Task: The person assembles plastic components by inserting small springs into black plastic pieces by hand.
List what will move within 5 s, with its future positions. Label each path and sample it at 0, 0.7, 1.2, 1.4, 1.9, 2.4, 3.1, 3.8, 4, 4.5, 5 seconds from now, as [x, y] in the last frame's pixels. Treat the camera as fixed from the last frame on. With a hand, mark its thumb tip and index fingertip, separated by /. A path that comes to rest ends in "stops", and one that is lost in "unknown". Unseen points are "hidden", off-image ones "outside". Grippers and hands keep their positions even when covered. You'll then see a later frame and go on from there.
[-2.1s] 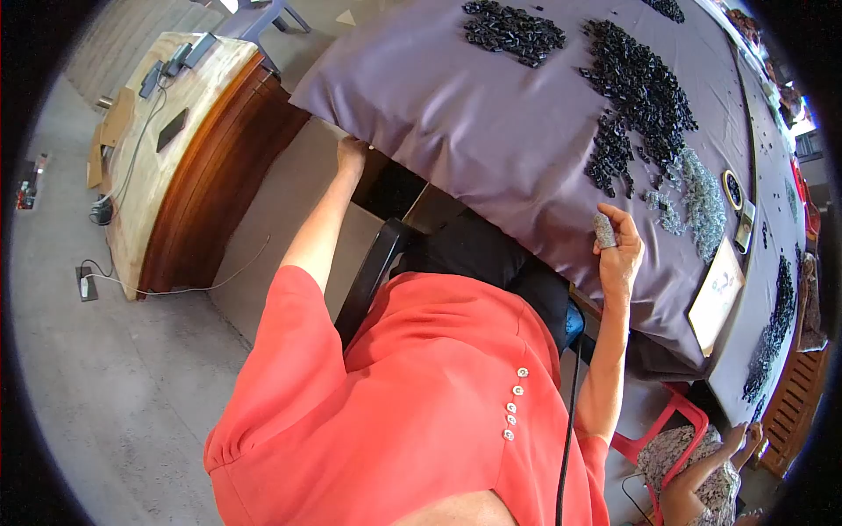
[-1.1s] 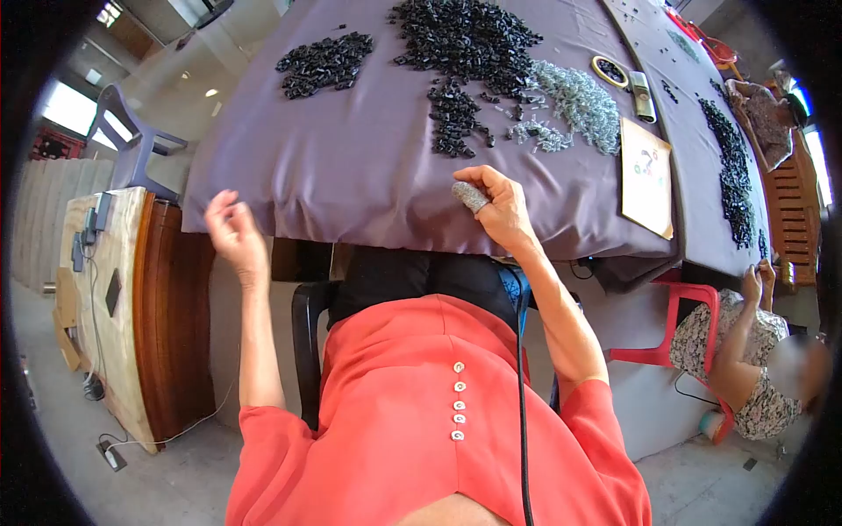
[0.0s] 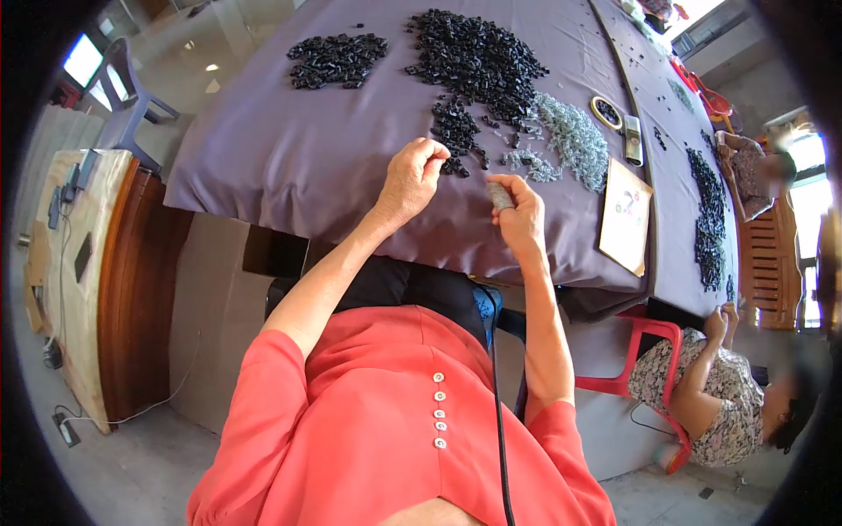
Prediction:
small black plastic piece: hidden [462, 169] [476, 174] [478, 172] [476, 174] [469, 175] [463, 170] [475, 179] stops
left hand: [437, 158]/[441, 156] [447, 165]/[450, 159] [468, 175]/[472, 168] [470, 176]/[472, 169] [469, 177]/[475, 177] [463, 172]/[468, 172] [458, 167]/[464, 166] [473, 184]/[476, 176] [474, 188]/[477, 179] stops
right hand: [501, 206]/[489, 182] [488, 176]/[491, 163] [489, 189]/[490, 178] [490, 188]/[494, 178] [479, 180]/[480, 179] [534, 187]/[528, 173] [484, 190]/[485, 181] [489, 183]/[483, 178] [491, 181]/[484, 180] [492, 180]/[485, 179] [485, 185]/[480, 182]

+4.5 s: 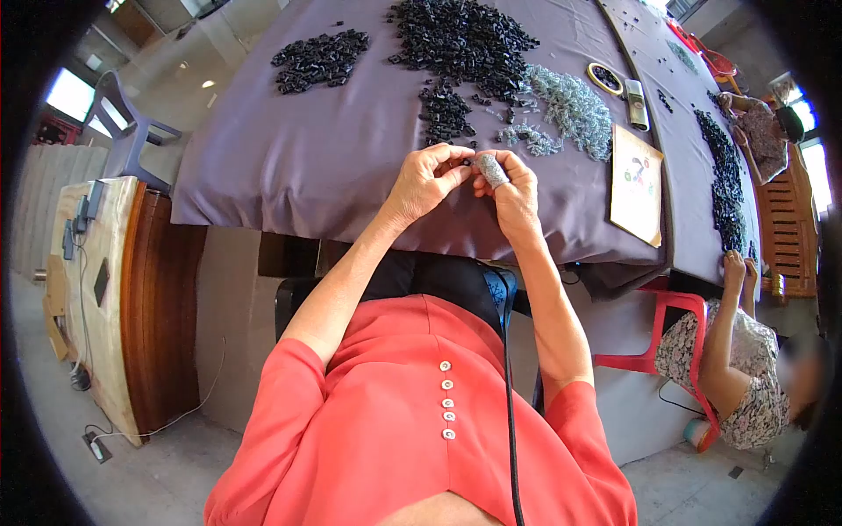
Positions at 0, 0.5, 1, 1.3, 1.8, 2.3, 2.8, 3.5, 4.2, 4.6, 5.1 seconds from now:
right hand: [484, 159]/[477, 158] [478, 165]/[472, 162] [470, 180]/[467, 159] [476, 177]/[471, 163] [513, 167]/[505, 147] [498, 136]/[497, 128] [500, 141]/[492, 126] [492, 132]/[478, 118] [484, 134]/[481, 127] [476, 152]/[476, 144] [486, 169]/[479, 154]

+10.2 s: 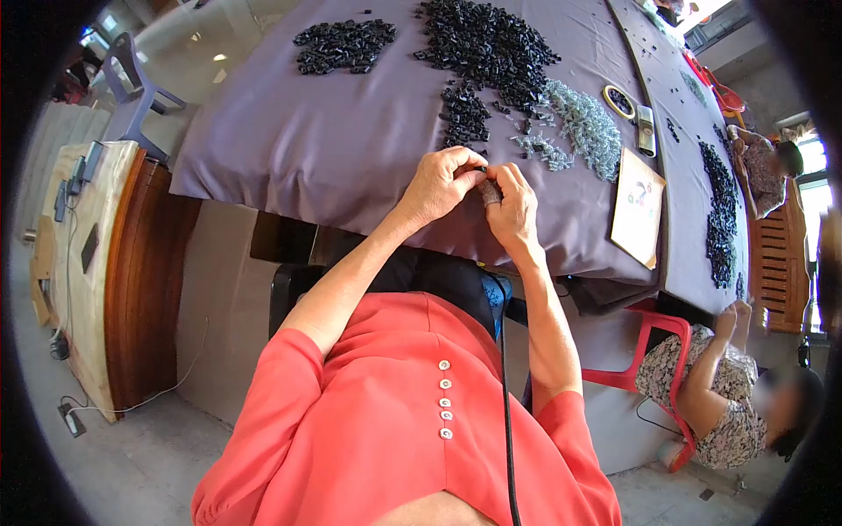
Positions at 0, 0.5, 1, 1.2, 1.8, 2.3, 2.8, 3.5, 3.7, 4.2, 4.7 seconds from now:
right hand: [489, 186]/[489, 175] [491, 187]/[489, 175] [491, 187]/[488, 174] [491, 187]/[488, 174] [489, 186]/[488, 175] [489, 186]/[488, 174] [490, 188]/[488, 175] [488, 186]/[486, 174] [487, 185]/[486, 173] [497, 180]/[492, 165] [492, 172]/[483, 153]

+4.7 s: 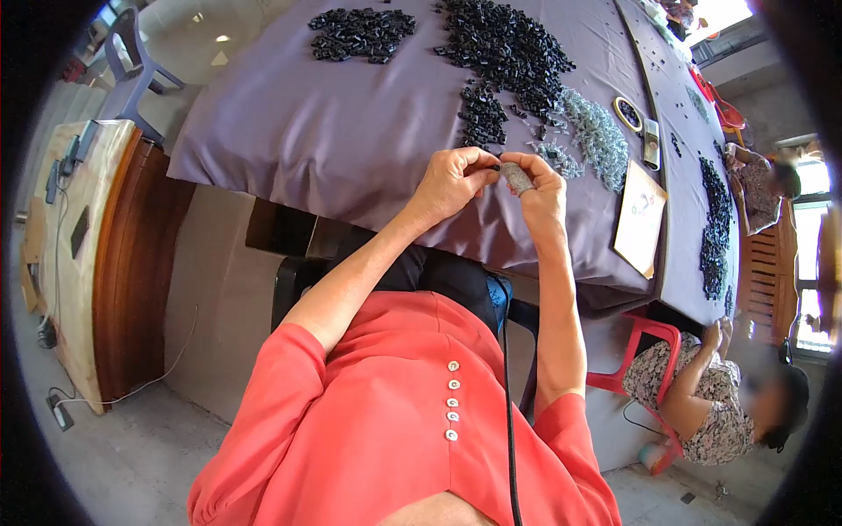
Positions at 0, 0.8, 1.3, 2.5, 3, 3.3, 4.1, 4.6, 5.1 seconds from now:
left hand: [495, 176]/[498, 167] [494, 177]/[497, 167] [494, 171]/[495, 162] [485, 161]/[490, 153] [493, 175]/[498, 168] stops
right hand: [510, 177]/[503, 158] [510, 186]/[508, 172] [515, 186]/[515, 172] [512, 164]/[511, 152] [509, 179]/[505, 168] [505, 183]/[505, 172] [503, 180]/[504, 176] stops

